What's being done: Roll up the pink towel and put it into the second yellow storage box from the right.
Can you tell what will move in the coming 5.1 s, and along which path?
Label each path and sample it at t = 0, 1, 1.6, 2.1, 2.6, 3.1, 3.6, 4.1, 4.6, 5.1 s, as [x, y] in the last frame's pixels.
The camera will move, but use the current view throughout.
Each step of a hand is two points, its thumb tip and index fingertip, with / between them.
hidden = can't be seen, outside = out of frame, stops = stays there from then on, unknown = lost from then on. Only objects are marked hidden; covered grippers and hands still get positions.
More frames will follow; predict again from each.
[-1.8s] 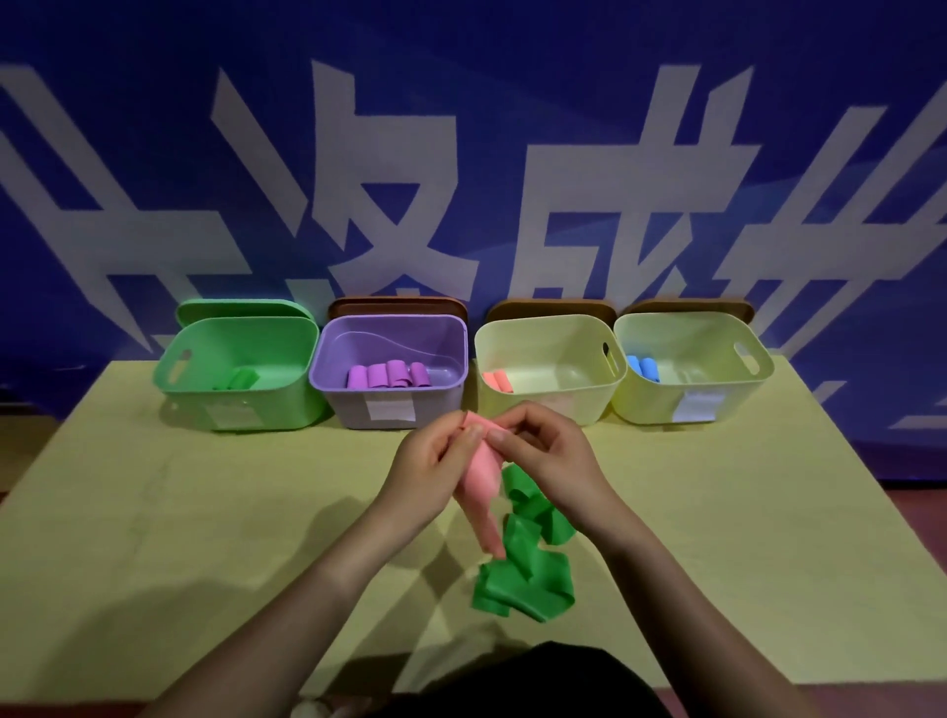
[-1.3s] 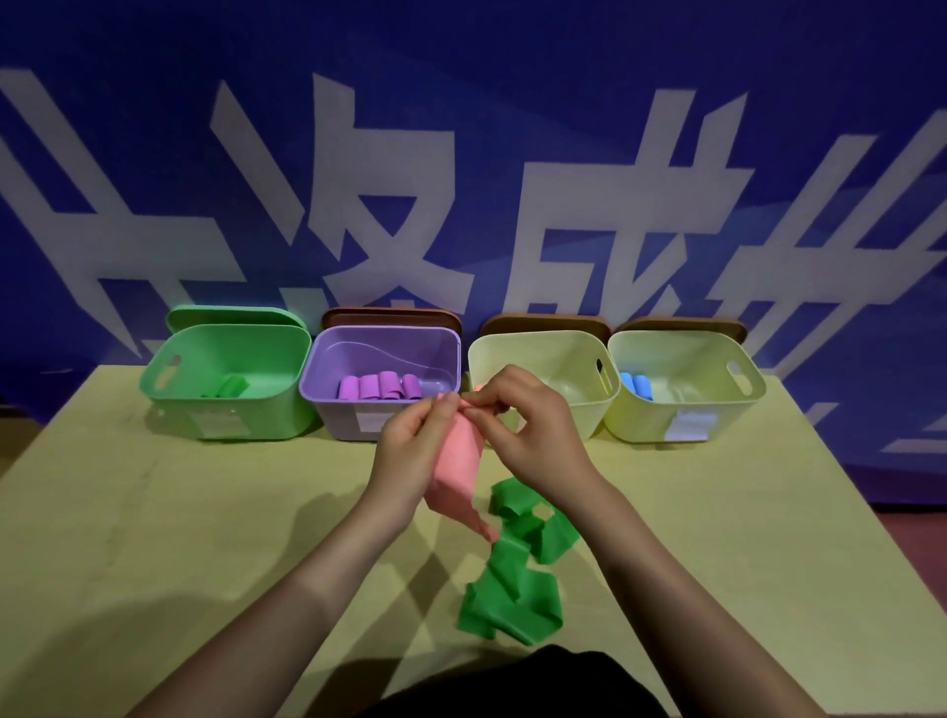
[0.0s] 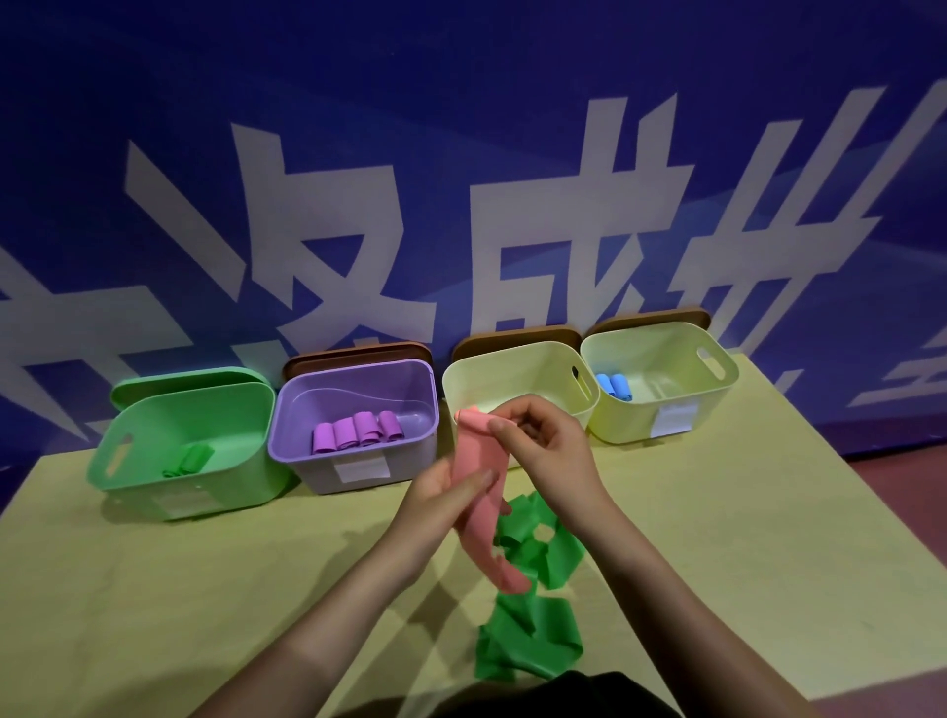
pink towel strip: [479, 496] [497, 506] [485, 518] [486, 519] [491, 498] [479, 512] [482, 509] [492, 498] [515, 454] [519, 452]
left hand: [490, 467]/[495, 465] [472, 439]/[504, 437] [463, 454]/[487, 463] [467, 451]/[498, 455] [468, 451]/[488, 464] [455, 447]/[485, 454] [468, 442]/[491, 447] [475, 443]/[497, 442] [525, 488]/[528, 483] [487, 483]/[505, 488]
right hand: [484, 422]/[491, 426] [498, 440]/[487, 443] [472, 458]/[482, 465] [492, 468]/[483, 448] [496, 456]/[485, 450] [481, 453]/[475, 456] [493, 456]/[475, 437] [503, 448]/[491, 423] [530, 391]/[516, 384] [569, 387]/[555, 401]

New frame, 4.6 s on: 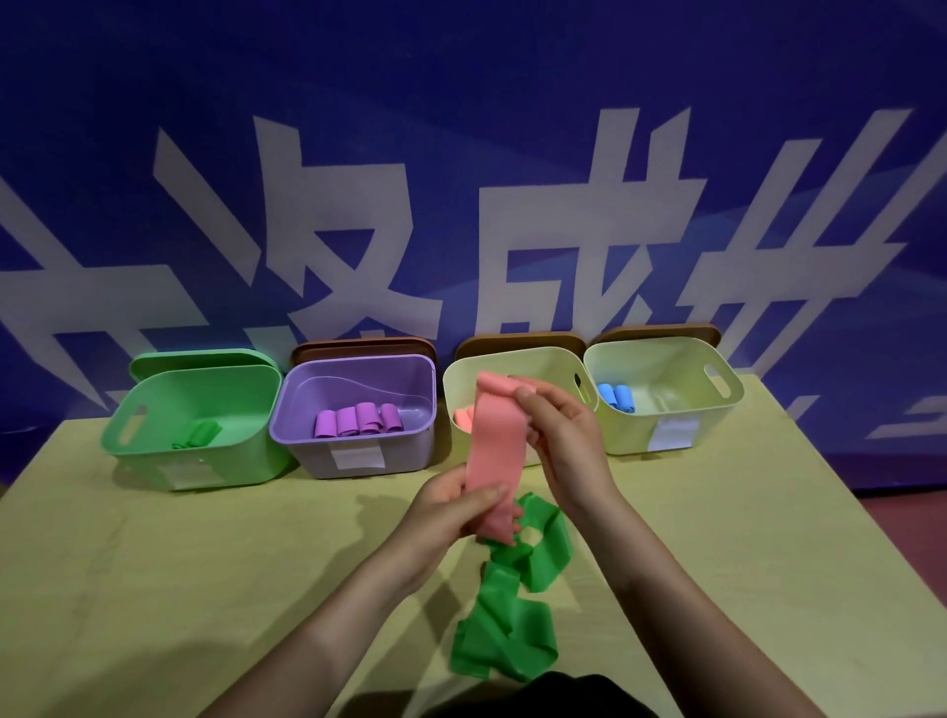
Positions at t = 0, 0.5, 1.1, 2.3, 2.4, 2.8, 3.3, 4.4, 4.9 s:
pink towel strip: [497, 452] [503, 451] [488, 458] [469, 483] [473, 474] [480, 471] [472, 484] [475, 489] [476, 491]
left hand: [504, 486]/[508, 482] [469, 478]/[487, 485] [477, 440]/[490, 437] [466, 425]/[485, 427] [469, 428]/[486, 429] [468, 440]/[491, 439] [467, 443]/[494, 454] [474, 446]/[490, 458] [461, 463]/[482, 473]
right hand: [517, 391]/[505, 383] [559, 391]/[543, 404] [511, 416]/[494, 419] [491, 434]/[479, 420] [490, 435]/[478, 426] [490, 438]/[478, 425] [489, 452]/[476, 429] [488, 456]/[468, 437] [483, 467]/[468, 435]

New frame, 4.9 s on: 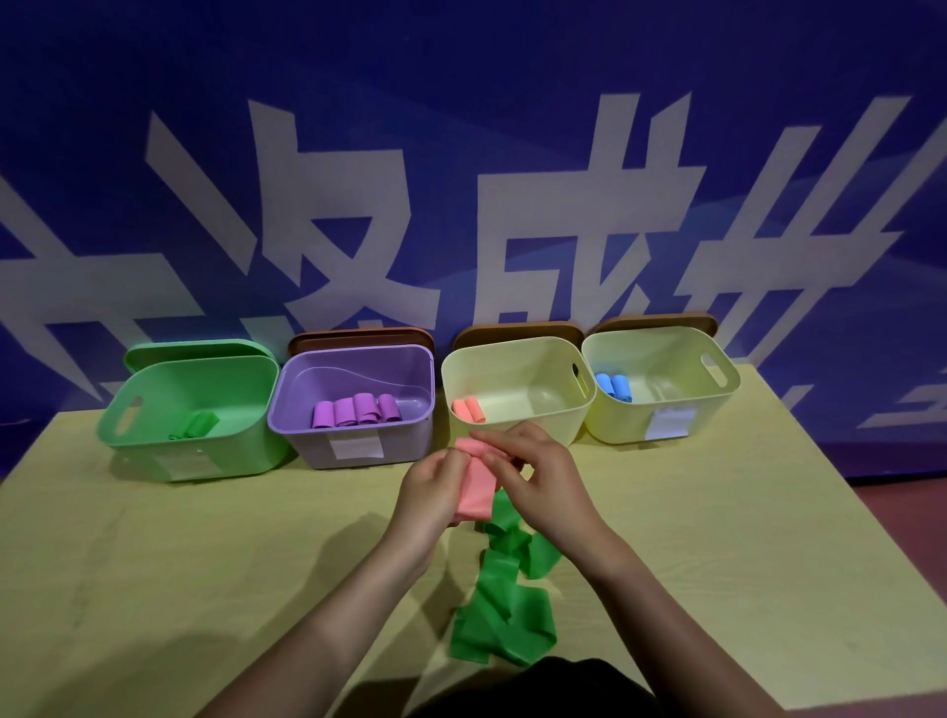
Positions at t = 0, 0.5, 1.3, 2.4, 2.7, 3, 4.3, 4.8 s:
pink towel strip: [476, 478] [475, 474] [473, 459] [478, 456] [472, 452] [471, 444] [467, 438] [481, 450]
left hand: [461, 450]/[482, 460] [463, 428]/[487, 443] [468, 422]/[490, 439] [465, 441]/[486, 454] [461, 445]/[481, 464] [459, 441]/[466, 463] [454, 430]/[474, 436] [478, 441]/[494, 461]
right hand: [483, 454]/[468, 422] [483, 448]/[464, 418] [490, 435]/[476, 414] [494, 435]/[473, 432] [485, 444]/[469, 423] [478, 440]/[470, 416] [489, 435]/[471, 433] [493, 446]/[481, 435]

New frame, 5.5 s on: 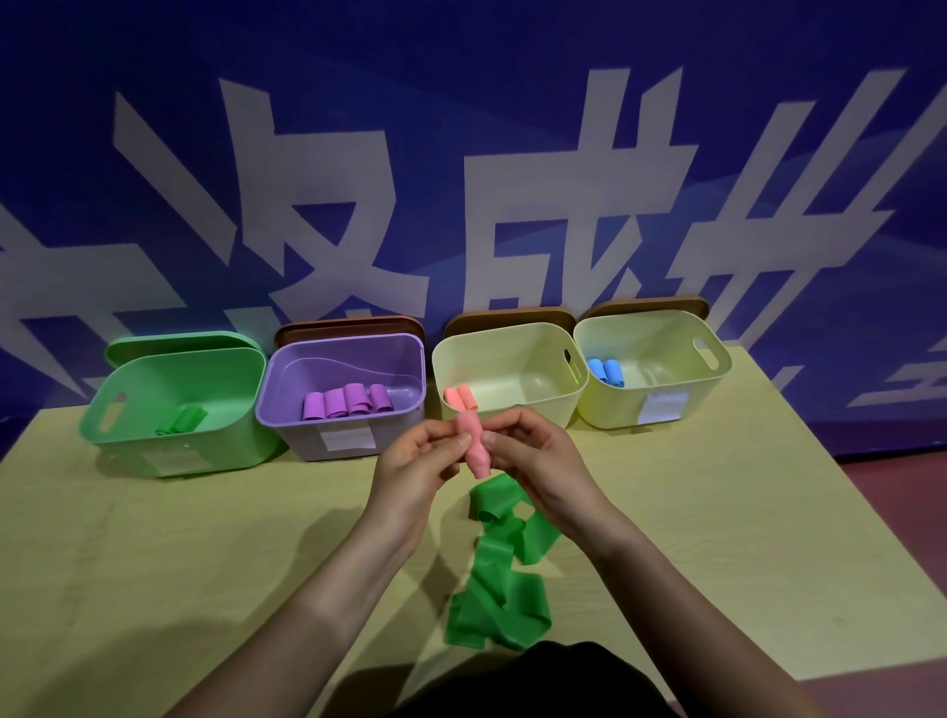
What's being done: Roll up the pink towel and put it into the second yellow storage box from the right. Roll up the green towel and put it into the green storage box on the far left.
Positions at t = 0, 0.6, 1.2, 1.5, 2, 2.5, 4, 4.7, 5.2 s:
pink towel strip: [473, 444] [481, 402] [497, 374] [482, 385] [476, 392] stops
green towel strip: [513, 520] [513, 520] [513, 520] [513, 520] [513, 520] [513, 520] [517, 505] [495, 478] [438, 493]
left hand: [466, 439]/[468, 432] [471, 403]/[474, 380] [417, 361]/[425, 356] [434, 368]/[432, 355] [435, 372]/[431, 355] [435, 371]/[431, 355] [498, 499]/[485, 476] [411, 473]/[424, 478] [330, 482]/[353, 489]
right hand: [484, 439]/[478, 427] [489, 405]/[477, 391] [497, 366]/[501, 387] [478, 376]/[492, 396] [475, 383]/[483, 395] [474, 388]/[481, 395] [518, 540]/[529, 524] [566, 435]/[563, 443] [530, 429]/[520, 441]

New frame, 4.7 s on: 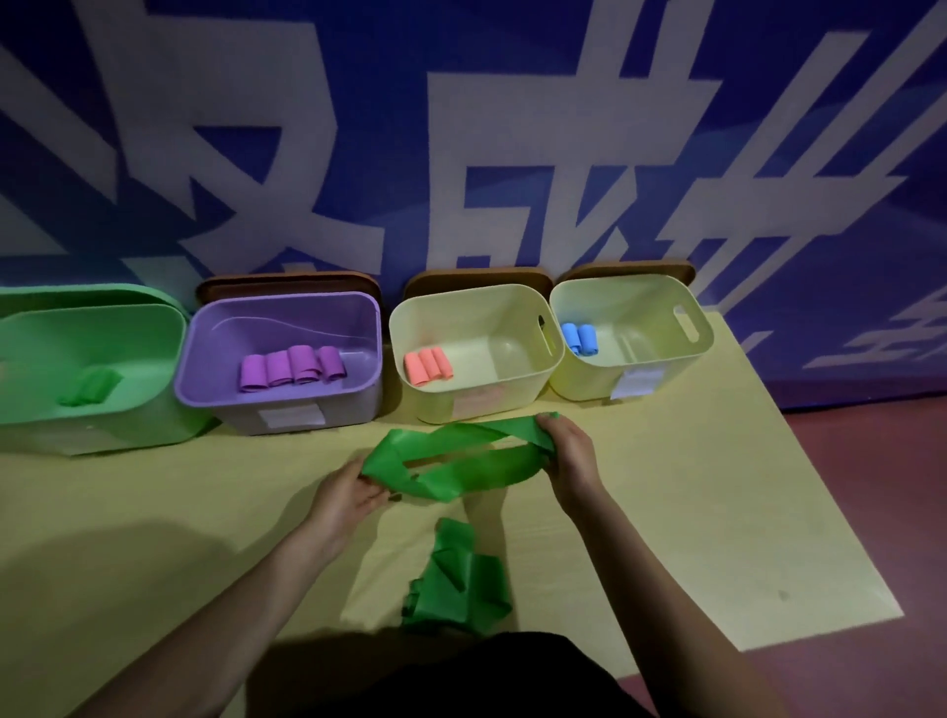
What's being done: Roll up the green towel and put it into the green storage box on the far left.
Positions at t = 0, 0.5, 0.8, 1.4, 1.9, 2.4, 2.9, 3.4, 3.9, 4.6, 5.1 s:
green towel strip: [459, 459] [392, 495] [394, 520] [398, 589] [373, 531] [373, 504] [359, 386] [321, 381] [312, 410] [346, 466] [358, 484]
left hand: [366, 456]/[381, 459] [266, 483]/[296, 487] [293, 540]/[296, 540] [369, 514]/[374, 527] [304, 461]/[312, 475] [384, 439]/[406, 450] [268, 290]/[286, 265] [168, 293]/[149, 288] [281, 345]/[309, 338] [309, 371]/[351, 369] [334, 370]/[342, 379]
right hand: [538, 420]/[534, 430] [501, 427]/[489, 442] [411, 457]/[391, 479] [437, 467]/[408, 491] [377, 558]/[371, 455] [406, 424]/[397, 430] [421, 480]/[400, 468] [451, 445]/[430, 438] [375, 412]/[368, 368] [355, 404]/[342, 411] [361, 376]/[353, 395]

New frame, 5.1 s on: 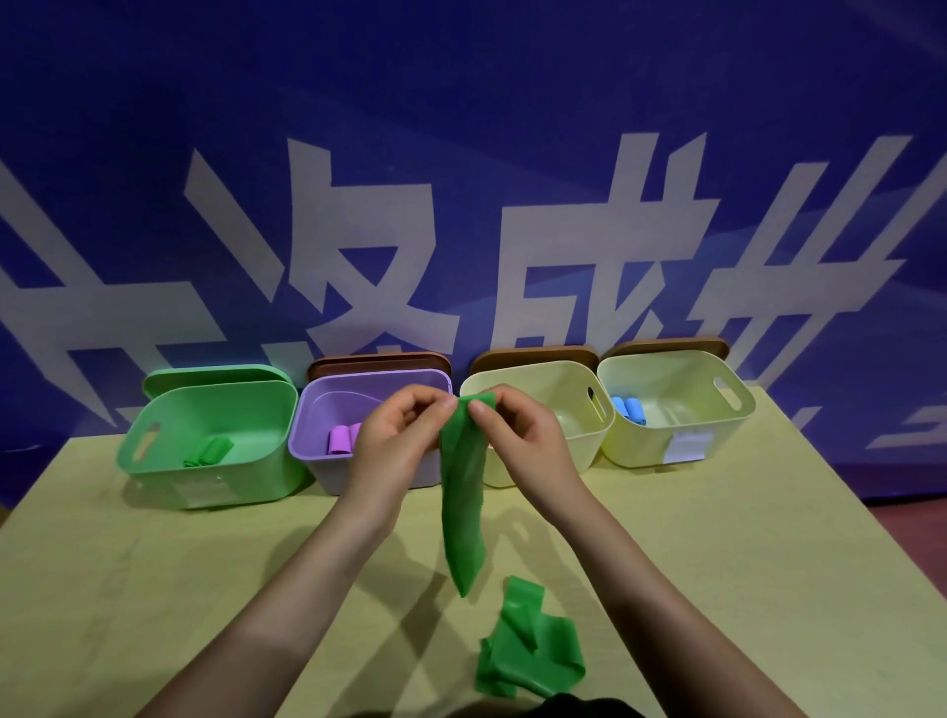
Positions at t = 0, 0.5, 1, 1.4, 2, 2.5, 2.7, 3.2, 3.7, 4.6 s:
green towel strip: [463, 489] [452, 457] [416, 452] [431, 451] [466, 471] [481, 480] [481, 483] [477, 502] [470, 525] [419, 564]
left hand: [449, 398]/[455, 404] [424, 380]/[434, 384] [318, 358]/[326, 356] [341, 354]/[353, 346] [452, 385]/[462, 388] [468, 414]/[487, 410] [477, 432]/[497, 429] [464, 432]/[486, 432] [463, 427]/[487, 432] [395, 469]/[423, 477]
right hand: [468, 402]/[463, 416] [437, 457]/[432, 458] [461, 509]/[463, 514] [506, 524]/[498, 537] [486, 436]/[478, 425] [487, 426]/[491, 439] [492, 425]/[490, 428] [502, 431]/[486, 415] [498, 444]/[475, 433] [428, 464]/[414, 468]

